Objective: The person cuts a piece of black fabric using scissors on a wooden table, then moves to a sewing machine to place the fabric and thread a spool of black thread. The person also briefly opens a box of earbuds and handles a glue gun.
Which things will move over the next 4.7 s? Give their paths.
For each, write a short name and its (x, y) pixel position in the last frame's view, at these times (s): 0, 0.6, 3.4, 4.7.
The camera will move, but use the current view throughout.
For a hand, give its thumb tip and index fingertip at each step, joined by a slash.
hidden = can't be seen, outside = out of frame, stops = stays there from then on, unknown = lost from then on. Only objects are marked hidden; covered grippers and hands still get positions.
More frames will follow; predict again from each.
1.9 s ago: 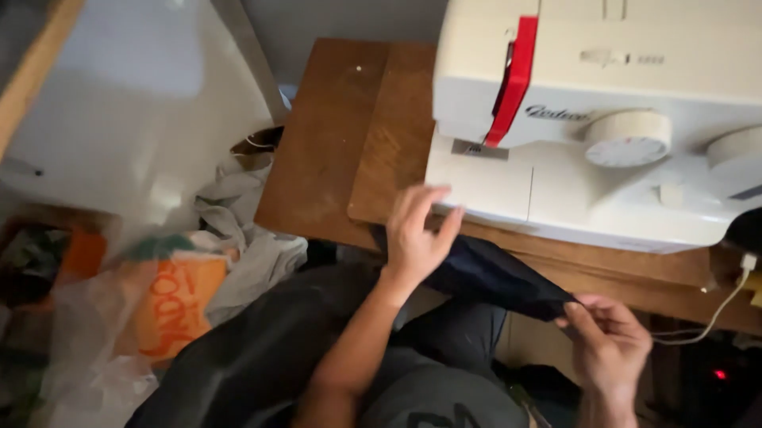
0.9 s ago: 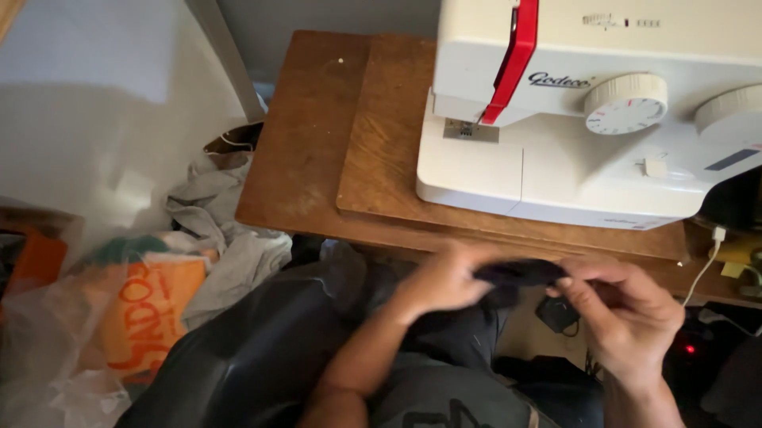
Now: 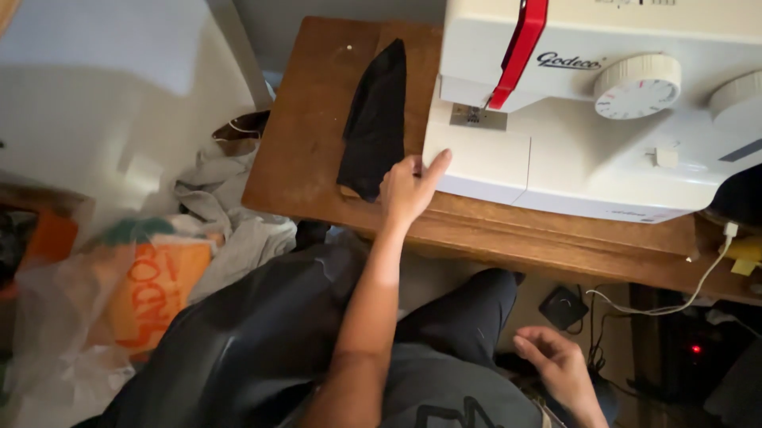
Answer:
white sewing machine extension tray: (479, 164) (529, 308) hidden hidden
white hinged bobbin cover: hidden (468, 144) (480, 152) (458, 156)
left hand: (446, 155)/(428, 180) (492, 271)/(485, 264) (493, 154)/(469, 127) (480, 255)/(473, 259)
right hand: (519, 343)/(516, 338) (544, 369)/(550, 312) unknown

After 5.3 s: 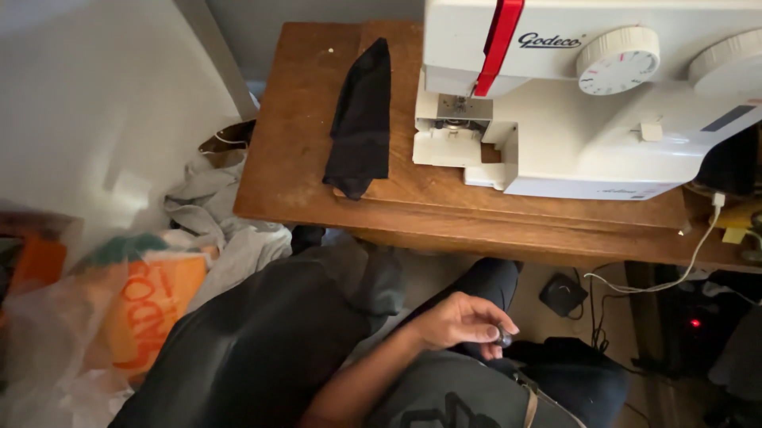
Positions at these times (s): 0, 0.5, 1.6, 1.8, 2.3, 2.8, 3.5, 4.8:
metal bobbin case: (502, 339) (506, 280) (665, 357) outside outside outside hidden outside
left hand: (499, 335)/(513, 332) (505, 290)/(503, 265) (669, 365)/(692, 360) outside outside outside outside outside

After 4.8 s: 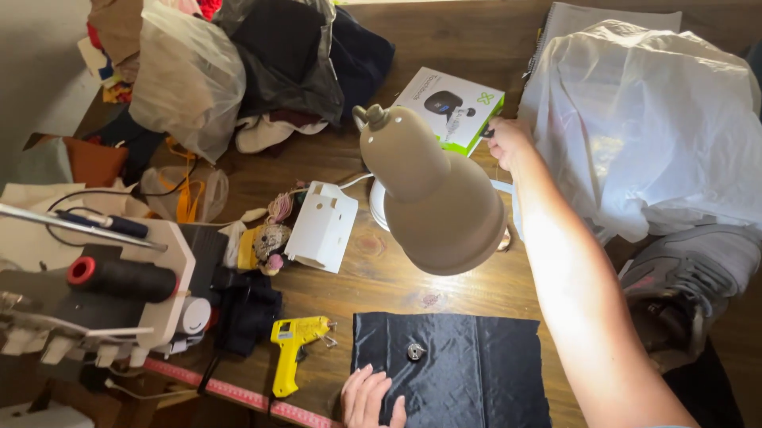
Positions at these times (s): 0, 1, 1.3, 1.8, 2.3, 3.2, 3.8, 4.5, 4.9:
white and green earbuds box: (450, 109) (492, 321) (510, 415) (520, 399) (526, 420) (526, 379) stops
left hand: (400, 394)/(389, 382) (409, 417)/(404, 394) (430, 416)/(432, 377) (441, 399)/(433, 395) (437, 400)/(451, 390) outside (414, 425)/(412, 422) (402, 424)/(400, 420) (397, 425)/(395, 422)

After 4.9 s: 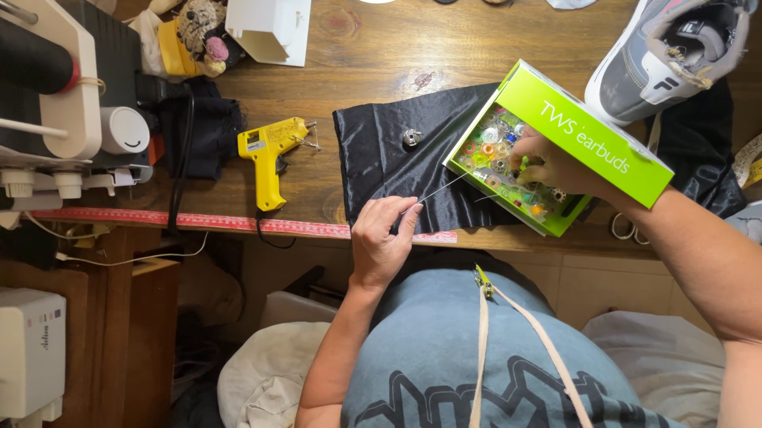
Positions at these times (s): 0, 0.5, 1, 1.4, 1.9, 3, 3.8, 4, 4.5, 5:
silver metal bobbin: hidden hidden hidden hidden hidden hidden (559, 160) (554, 158) (634, 136) (630, 143)
left hand: (417, 207)/(415, 203) (417, 205)/(415, 202) (420, 204)/(418, 200) (417, 206)/(414, 202) (418, 205)/(415, 202) (418, 203)/(415, 200) (503, 200)/(503, 181) (548, 189)/(544, 126) (529, 161)/(531, 160) (528, 174)/(530, 179)
right hand: (516, 183)/(519, 172) (532, 178)/(536, 171) (516, 160)/(519, 156) (516, 148)/(523, 152) (521, 163)/(506, 156) (521, 168)/(503, 162) (558, 175)/(581, 160) (555, 174)/(559, 141) (611, 143)/(636, 122) (623, 141)/(632, 127)

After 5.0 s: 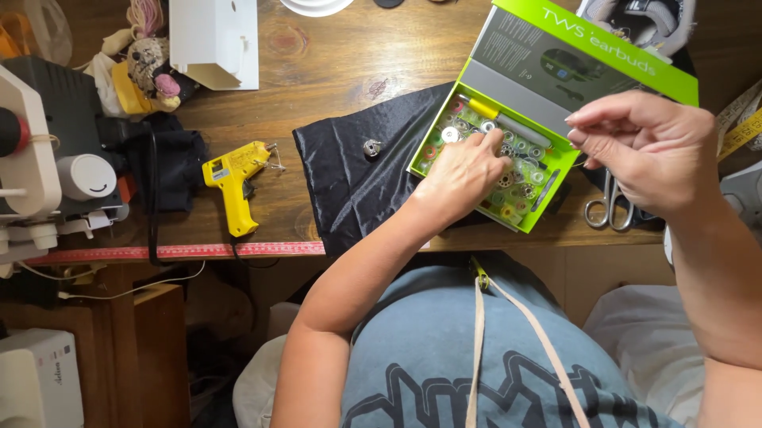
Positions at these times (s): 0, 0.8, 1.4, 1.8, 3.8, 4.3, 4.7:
white and green earbuds box: (510, 143) (516, 144) (335, 94) stops
silver metal bobbin: (576, 134) (626, 126) (653, 119) hidden hidden hidden hidden
left hand: (493, 169)/(495, 174) (479, 178)/(472, 153) (475, 186)/(475, 186) (413, 198)/(417, 191) (351, 284)/(353, 282) (342, 298)/(342, 294) (270, 309)/(281, 314)
right hand: (570, 133)/(576, 118) (614, 149)/(646, 128) (649, 138)/(673, 117) (674, 181)/(666, 175) unknown

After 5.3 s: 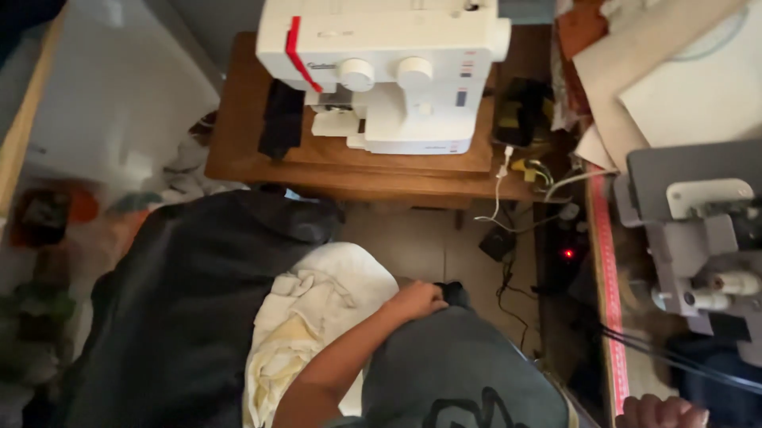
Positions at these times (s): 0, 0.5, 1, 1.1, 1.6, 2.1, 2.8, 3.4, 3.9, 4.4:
orange thread spool: hidden hidden hidden hidden (452, 41) (617, 38) (566, 406) outside outside outside
left hand: (447, 305)/(439, 306) (380, 145)/(378, 146) outside (331, 3)/outside (333, 1)/outside (558, 27)/outside (690, 423)/(663, 406) outside outside outside
right hand: (693, 402)/outside (543, 231)/(549, 206) (482, 51)/(487, 16) (471, 49)/(469, 22) (453, 61)/(446, 59) (583, 61)/(607, 60) outside outside unknown

